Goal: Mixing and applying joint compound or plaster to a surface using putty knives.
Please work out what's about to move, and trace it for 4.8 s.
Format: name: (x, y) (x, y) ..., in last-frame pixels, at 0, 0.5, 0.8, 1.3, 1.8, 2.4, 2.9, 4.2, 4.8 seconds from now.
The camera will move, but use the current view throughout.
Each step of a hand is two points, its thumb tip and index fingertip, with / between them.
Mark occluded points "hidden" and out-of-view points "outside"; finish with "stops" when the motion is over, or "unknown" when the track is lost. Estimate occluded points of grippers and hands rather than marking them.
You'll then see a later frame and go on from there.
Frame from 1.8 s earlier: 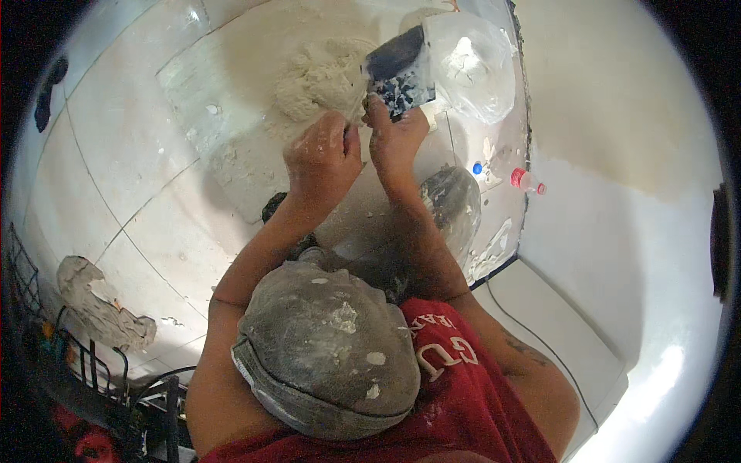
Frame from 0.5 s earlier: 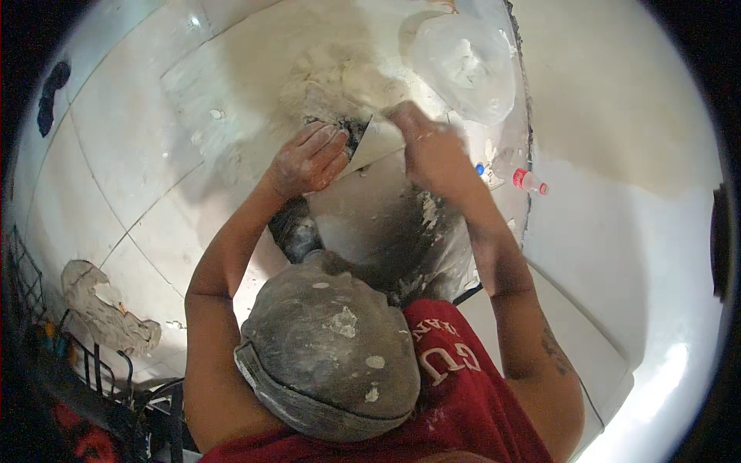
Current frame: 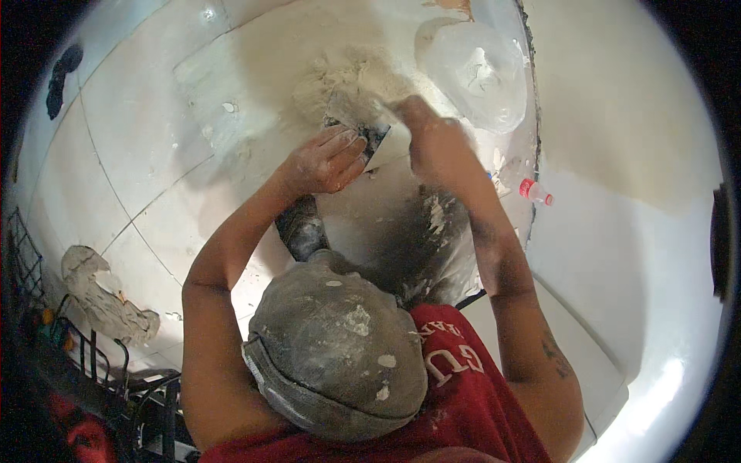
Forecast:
dark metal scraper blade: (382, 105) (389, 107) (367, 119) (418, 103) (395, 114) (396, 104) (371, 157) (333, 141) (418, 110)
plaster-coated metal scraper blade: (358, 130) (352, 127) (354, 135) (295, 116) (259, 105) (315, 124) (321, 115) (296, 101) (301, 124)
left hand: (354, 168)/(357, 160) (349, 161)/(348, 156) (358, 174)/(361, 164) (277, 139)/(289, 130) (242, 139)/(234, 127) (294, 135)/(298, 129) (308, 134)/(308, 137) (304, 130)/(291, 106) (283, 122)/(290, 118)
right hand: (418, 139)/(399, 109) (422, 143)/(401, 114) (398, 140)/(382, 115) (423, 119)/(426, 101) (401, 115)/(396, 104) (399, 119)/(410, 97) (389, 188)/(382, 156) (333, 171)/(337, 130) (424, 141)/(437, 100)

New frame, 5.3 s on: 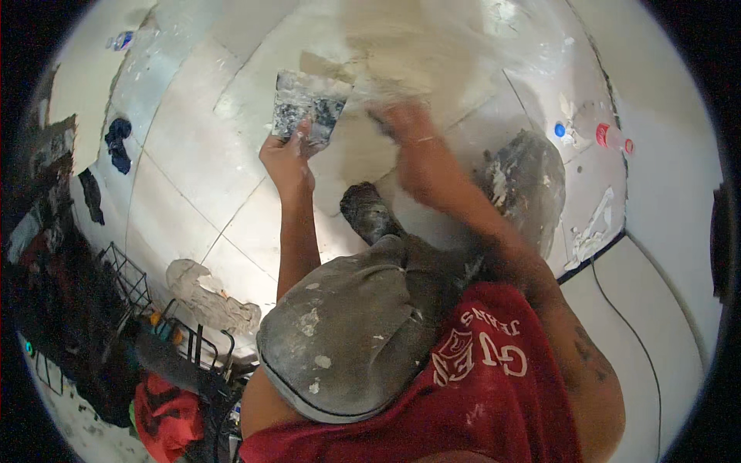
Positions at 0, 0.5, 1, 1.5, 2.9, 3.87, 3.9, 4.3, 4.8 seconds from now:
dark metal scraper blade: (384, 118) (365, 86) (437, 82) (382, 92) (414, 103) (415, 95) (414, 101) (423, 90) (414, 119)
plaster-coated metal scraper blade: (308, 111) (346, 114) (283, 106) (312, 97) (342, 148) (399, 182) (399, 185) (404, 196) (425, 213)
left hand: (304, 122)/(304, 119) (347, 141)/(350, 135) (272, 138)/(268, 117) (306, 121)/(269, 106) (347, 171)/(329, 159) (395, 190)/(383, 182) (395, 191)/(383, 182) (400, 200)/(391, 187) (413, 218)/(411, 204)
right hand: (406, 148)/(380, 107) (381, 116)/(368, 79) (452, 107)/(448, 65) (411, 128)/(389, 86) (439, 127)/(419, 97) (438, 94)/(421, 87) (434, 101)/(419, 95) (437, 89)/(418, 83) (433, 111)/(413, 106)

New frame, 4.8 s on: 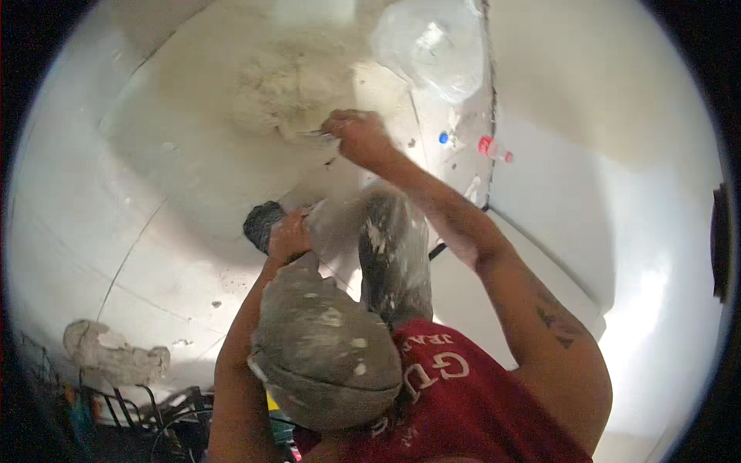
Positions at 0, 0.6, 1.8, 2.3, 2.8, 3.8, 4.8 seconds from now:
dark metal scraper blade: (320, 133) (301, 66) (280, 73) (282, 78) (286, 86) (309, 49) (304, 60)
plaster-coated metal scraper blade: (315, 218) (304, 208) (298, 215) (299, 221) (305, 216) (317, 207) (308, 213)
left hand: (304, 225)/(299, 210) (298, 208)/(292, 190) (294, 212)/(291, 202) (301, 211)/(298, 194) (303, 209)/(304, 193) (299, 213)/(294, 199) (301, 211)/(298, 195)
right hand: (341, 126)/(321, 119) (313, 98)/(305, 94) (293, 61)/(293, 56) (307, 62)/(297, 58) (313, 69)/(303, 64) (309, 70)/(306, 62) (310, 64)/(309, 56)

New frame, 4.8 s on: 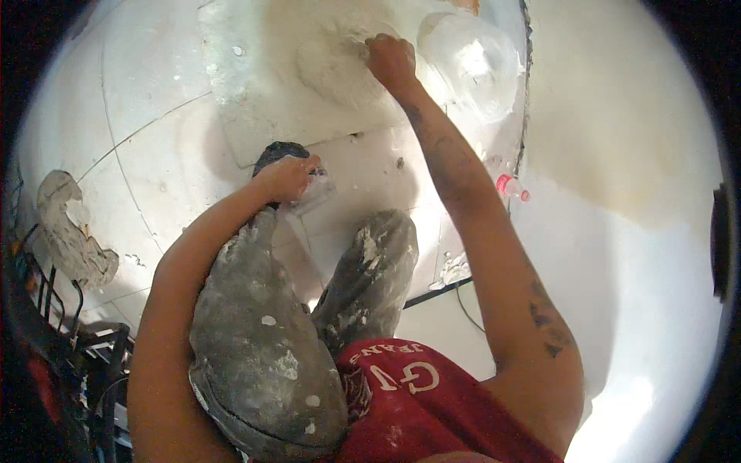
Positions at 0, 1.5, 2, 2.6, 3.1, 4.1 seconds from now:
dark metal scraper blade: (362, 49) (373, 49) (365, 42) (344, 47) (378, 42) (373, 65)
plaster-coated metal scraper blade: (313, 190) (312, 190) (314, 187) (307, 189) (297, 164) (354, 51)
left hand: (308, 184)/(311, 169) (307, 183)/(312, 168) (309, 179)/(311, 163) (298, 183)/(301, 168) (295, 159)/(291, 147) (348, 48)/(339, 46)
right hand: (366, 53)/(368, 48) (386, 49)/(385, 43) (376, 48)/(369, 40) (359, 49)/(354, 45) (384, 47)/(388, 44) (376, 66)/(385, 64)

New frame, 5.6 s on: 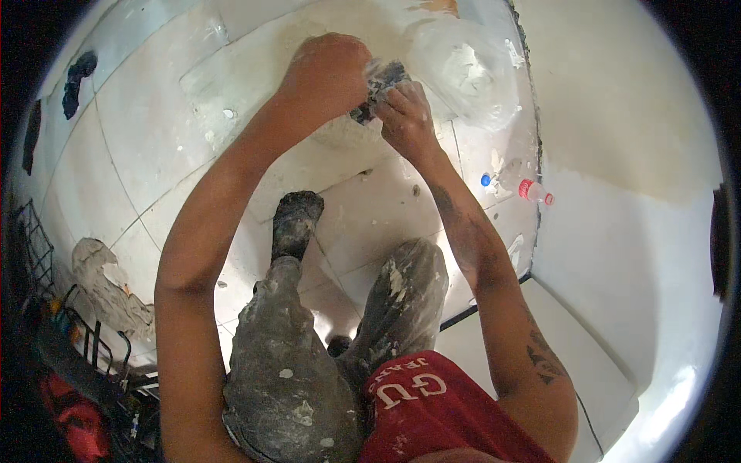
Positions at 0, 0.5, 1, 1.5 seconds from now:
dark metal scraper blade: (381, 90) (358, 92) (391, 79) (401, 87)
plaster-coated metal scraper blade: (369, 69) (334, 64) (355, 85) (336, 77)
left hand: (354, 71)/(347, 67) (335, 57)/(329, 49) (352, 90)/(344, 83) (328, 83)/(321, 81)
right hand: (383, 116)/(376, 111) (396, 104)/(391, 93) (392, 80)/(417, 76) (404, 92)/(430, 82)

